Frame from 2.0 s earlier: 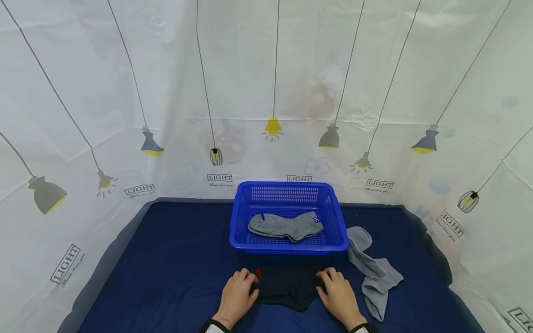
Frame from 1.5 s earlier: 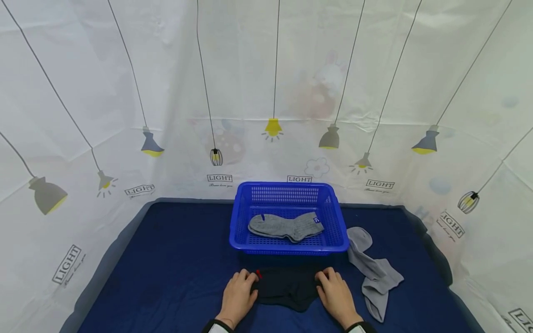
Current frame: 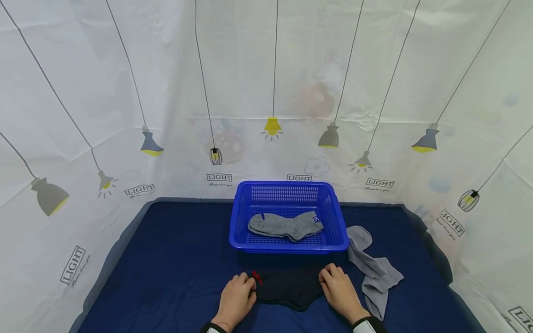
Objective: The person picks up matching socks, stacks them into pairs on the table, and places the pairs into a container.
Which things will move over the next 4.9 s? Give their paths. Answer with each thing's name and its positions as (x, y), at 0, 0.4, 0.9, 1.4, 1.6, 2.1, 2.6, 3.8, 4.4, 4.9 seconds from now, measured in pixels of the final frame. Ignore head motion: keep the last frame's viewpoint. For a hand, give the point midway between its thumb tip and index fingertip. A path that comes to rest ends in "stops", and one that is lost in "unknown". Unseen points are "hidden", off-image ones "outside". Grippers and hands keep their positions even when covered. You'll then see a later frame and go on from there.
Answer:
right hand: (319, 276) (317, 276) (305, 285) (296, 293) (296, 294) (297, 294) (299, 301) (309, 276) (314, 271) (313, 270)

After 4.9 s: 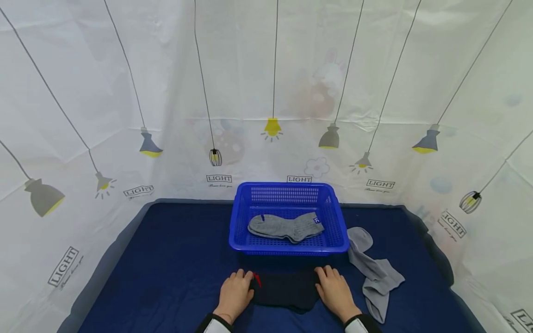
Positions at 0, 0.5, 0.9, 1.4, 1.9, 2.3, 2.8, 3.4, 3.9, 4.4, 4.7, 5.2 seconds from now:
pair of black socks with red marks: (286, 289) (286, 290) (286, 290) (286, 289) (287, 288) (287, 283) (287, 272) (287, 259) (286, 247) (286, 236) (286, 229) (286, 223)
left hand: (253, 279) (253, 279) (252, 278) (252, 277) (252, 275) (252, 271) (251, 259) (251, 246) (252, 235) (252, 226) (252, 219) (254, 211)
right hand: (314, 272) (314, 273) (314, 274) (315, 273) (319, 272) (320, 268) (324, 259) (323, 246) (320, 234) (318, 223) (317, 216) (315, 210)

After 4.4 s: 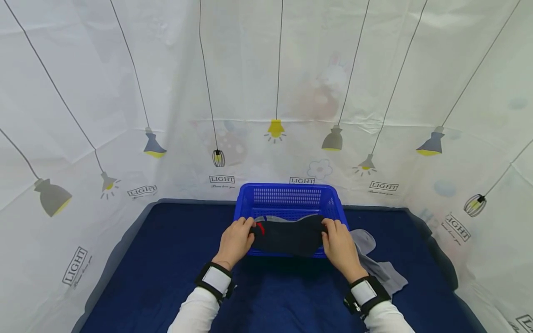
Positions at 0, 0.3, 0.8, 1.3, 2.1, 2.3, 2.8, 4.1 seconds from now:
pair of black socks with red marks: (288, 237) (288, 230) (288, 224) (286, 222) (288, 222) (288, 222) (288, 225) (286, 228)
left hand: (255, 227) (255, 220) (257, 212) (259, 211) (264, 208) (264, 209) (264, 211) (266, 219)
right hand: (321, 225) (320, 218) (318, 211) (313, 207) (310, 207) (309, 208) (309, 211) (303, 224)

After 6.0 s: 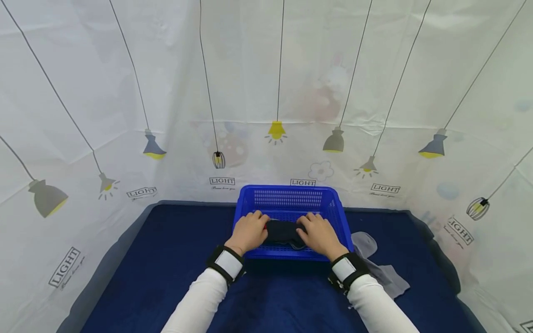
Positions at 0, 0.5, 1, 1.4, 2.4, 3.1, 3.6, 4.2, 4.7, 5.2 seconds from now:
left hand: (268, 221) (266, 238) (261, 256) (261, 274) (264, 283) (269, 289) (278, 291) (287, 294) stops
right hand: (297, 224) (300, 238) (299, 253) (297, 268) (305, 278) (338, 265) (347, 253) stops

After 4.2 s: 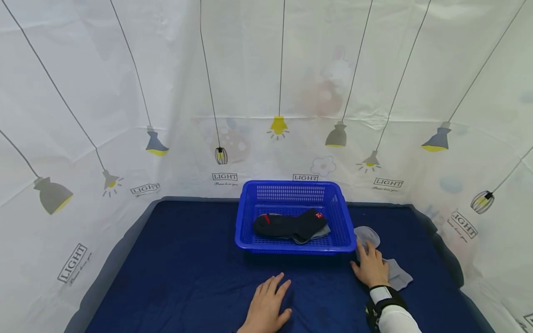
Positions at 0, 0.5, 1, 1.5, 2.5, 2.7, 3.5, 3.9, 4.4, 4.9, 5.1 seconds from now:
plain light gray sock: (368, 238) (366, 237) (363, 239) (355, 251) (305, 266) (294, 267) (275, 272) (277, 278) (282, 286) (288, 289) (289, 288)
left hand: (290, 289) (296, 291) (294, 290) (293, 292) (283, 288) (279, 286) (269, 284) (270, 285) (270, 279) (272, 270) (274, 270)
right hand: (351, 247) (353, 247) (354, 248) (346, 259) (309, 270) (301, 271) (282, 278) (282, 279) (294, 271) (307, 278) (307, 278)

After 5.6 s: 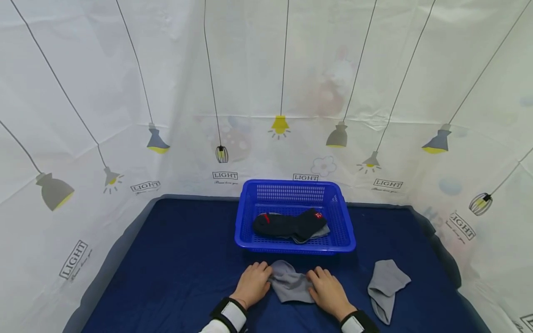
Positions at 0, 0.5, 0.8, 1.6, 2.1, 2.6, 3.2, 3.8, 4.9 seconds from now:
plain light gray sock: (292, 285) (289, 283) (283, 276) (288, 290) (289, 297) (291, 300) (292, 301) (291, 301) (289, 283)
left hand: (271, 272) (266, 274) (259, 266) (268, 286) (271, 297) (267, 290) (262, 281) (263, 280) (254, 273)
right hand: (307, 278) (310, 271) (305, 264) (313, 269) (319, 286) (325, 285) (320, 286) (317, 289) (319, 271)

